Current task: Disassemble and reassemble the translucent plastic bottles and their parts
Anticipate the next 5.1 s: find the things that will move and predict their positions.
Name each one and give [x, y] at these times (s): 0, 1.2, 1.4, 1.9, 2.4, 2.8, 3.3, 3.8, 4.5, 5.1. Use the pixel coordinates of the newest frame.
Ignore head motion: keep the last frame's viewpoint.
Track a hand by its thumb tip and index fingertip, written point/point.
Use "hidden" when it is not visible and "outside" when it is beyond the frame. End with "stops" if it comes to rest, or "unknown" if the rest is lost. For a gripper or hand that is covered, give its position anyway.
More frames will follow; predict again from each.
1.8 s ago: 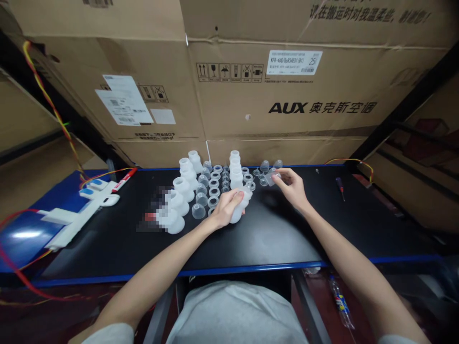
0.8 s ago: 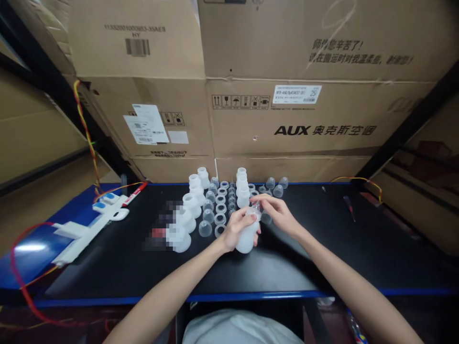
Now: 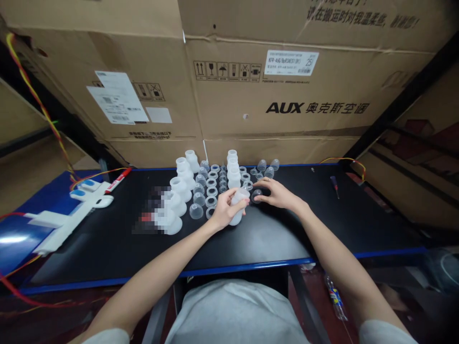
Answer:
frosted plastic bottle: [238, 206] [237, 211] [239, 209] [259, 200] [299, 174] [303, 174] [308, 173] stops
clear dome cap: [256, 196] [250, 194] [250, 197] [265, 185] [309, 162] [318, 161] stops
left hand: [252, 199]/[247, 198] [256, 213]/[250, 207] [256, 212]/[246, 206] [264, 221]/[254, 188] [255, 216]/[255, 207] [254, 217]/[255, 209] [254, 215]/[256, 210] [251, 210]/[254, 204] [246, 195]/[243, 187] [246, 197]/[246, 180]
right hand: [254, 198]/[252, 188] [259, 195]/[249, 180] [251, 197]/[247, 189] [259, 186]/[257, 180] [304, 163]/[309, 153] [291, 164]/[292, 157] [257, 181]/[257, 179] [247, 196]/[247, 193] [253, 186]/[249, 181] [252, 191]/[249, 184]

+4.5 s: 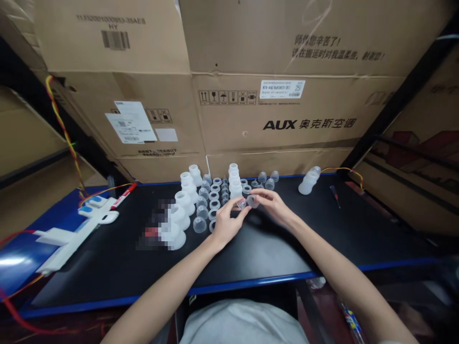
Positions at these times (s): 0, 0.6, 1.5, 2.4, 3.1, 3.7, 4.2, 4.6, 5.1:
translucent screw ring: [252, 201] [249, 202] [248, 201] [247, 205] [245, 206] [245, 205] [244, 205] [240, 208] [239, 209]
left hand: [248, 207]/[245, 200] [248, 209]/[247, 192] [245, 206]/[244, 208] [247, 206]/[244, 201] [246, 205]/[244, 206] [246, 206]/[243, 204] [244, 207]/[242, 204] [240, 206]/[238, 207] [238, 209]/[236, 209]
right hand: [254, 198]/[250, 193] [254, 203]/[250, 196] [254, 199]/[248, 195] [250, 205]/[243, 199] [246, 205]/[243, 204] [246, 206]/[241, 201] [245, 207]/[240, 202] [246, 215]/[236, 202] [246, 218]/[236, 202]

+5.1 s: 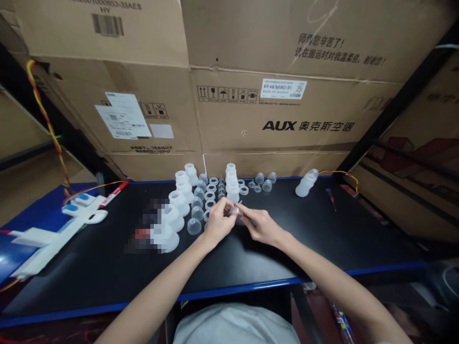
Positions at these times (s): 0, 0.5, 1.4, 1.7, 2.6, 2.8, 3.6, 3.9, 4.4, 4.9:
translucent screw ring: [235, 210] [237, 207] [249, 192] [253, 188] [247, 194] [244, 195] [248, 202] [251, 205] [249, 205] [244, 197]
clear silicone nipple: [234, 210] [235, 206] [243, 191] [250, 185] [249, 190] [246, 190] [253, 198] [256, 201] [255, 202] [248, 192]
frosted plastic bottle: [232, 193] [232, 193] [232, 193] [232, 193] [241, 207] [236, 206] [239, 212] [241, 216] [238, 215] [234, 207]
left hand: [234, 209]/[232, 210] [236, 208]/[231, 208] [235, 201]/[231, 192] [240, 208]/[238, 192] [245, 212]/[240, 198] [244, 209]/[239, 194] [246, 217]/[243, 201] [247, 219]/[246, 202] [246, 219]/[242, 199] [242, 210]/[236, 196]
right hand: [243, 219]/[233, 203] [240, 216]/[234, 202] [251, 200]/[249, 187] [255, 195]/[253, 183] [254, 201]/[246, 192] [252, 204]/[245, 192] [254, 207]/[255, 199] [251, 210]/[248, 194] [253, 213]/[245, 198] [250, 205]/[252, 213]

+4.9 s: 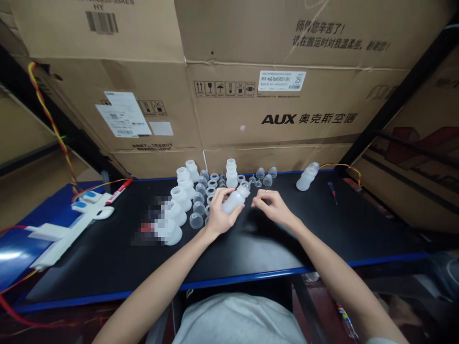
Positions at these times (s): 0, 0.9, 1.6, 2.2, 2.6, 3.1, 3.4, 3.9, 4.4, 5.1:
translucent screw ring: [244, 191] [250, 200] [253, 199] [250, 197] [249, 195] [250, 195] [250, 195] [260, 185] [265, 182] [300, 175]
clear silicone nipple: [247, 186] [255, 196] [259, 195] [255, 193] [254, 191] [256, 192] [256, 191] hidden hidden hidden
frosted plastic bottle: [234, 201] [238, 206] [242, 207] [240, 205] [240, 204] [240, 203] [240, 204] [248, 197] [257, 192] [293, 183]
clear dome cap: [268, 180] [268, 180] [268, 180] [271, 180] [254, 189] [256, 190] [257, 190] [265, 182] [269, 177] [304, 170]
left hand: [242, 204]/[236, 191] [247, 211]/[243, 197] [250, 213]/[246, 197] [247, 206]/[246, 195] [246, 206]/[245, 196] [247, 204]/[244, 192] [247, 209]/[245, 195] [247, 207]/[243, 188] [244, 208]/[255, 195] [239, 206]/[244, 201]
right hand: [250, 199]/[252, 207] [254, 207]/[248, 188] [271, 178]/[257, 185] [270, 176]/[274, 173] [257, 193]/[257, 186] [257, 195]/[255, 185] [258, 195]/[255, 183] [268, 182]/[264, 174] [270, 176]/[268, 174] [296, 169]/[303, 163]

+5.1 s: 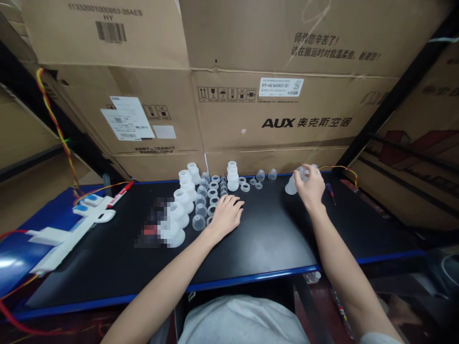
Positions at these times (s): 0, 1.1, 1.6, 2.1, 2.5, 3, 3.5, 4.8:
translucent screw ring: [245, 187] [245, 187] [249, 194] [254, 200] [259, 217] [257, 216] [251, 195] [228, 177]
clear silicone nipple: [259, 185] hidden hidden hidden [255, 191] [259, 192] [262, 195] [225, 177]
left hand: [241, 208]/[245, 203] [236, 185]/[239, 174] [233, 191]/[236, 173] [249, 201]/[252, 190] [260, 214]/[257, 206] [263, 222]/[258, 215] [250, 198]/[253, 189] [234, 179]/[230, 170]
right hand: [296, 171]/[302, 165] [254, 191]/[252, 183] [249, 203]/[244, 192] [251, 205]/[248, 197] [255, 195]/[254, 189] [258, 190]/[263, 189] [259, 193]/[261, 188] [250, 197]/[249, 193]

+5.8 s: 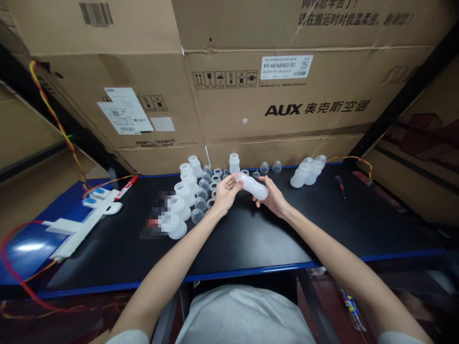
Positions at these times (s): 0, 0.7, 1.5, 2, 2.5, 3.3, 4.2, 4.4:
translucent screw ring: [237, 179] [231, 176] [233, 178] [243, 182] [252, 187] [257, 187] stops
clear silicone nipple: [234, 177] [228, 174] [228, 175] [244, 179] [254, 183] [260, 182] stops
frosted plastic bottle: [254, 187] [246, 182] [249, 188] [242, 192] [247, 194] [250, 194] [248, 196] [252, 193]
clear dome cap: [264, 167] [264, 167] [264, 167] [264, 167] [264, 171] [261, 181] [258, 183] [261, 179]
left hand: [244, 180]/[241, 174] [234, 176]/[231, 170] [237, 177]/[235, 171] [246, 185]/[238, 174] [255, 195]/[250, 182] [257, 197]/[254, 185] [258, 196]/[256, 193] [261, 195]/[258, 183]
right hand: [262, 177]/[258, 178] [253, 193]/[255, 180] [259, 185]/[256, 201] [261, 179]/[264, 163] [262, 178]/[261, 164] [262, 180]/[261, 175] [255, 187]/[256, 178] [257, 182]/[259, 173]

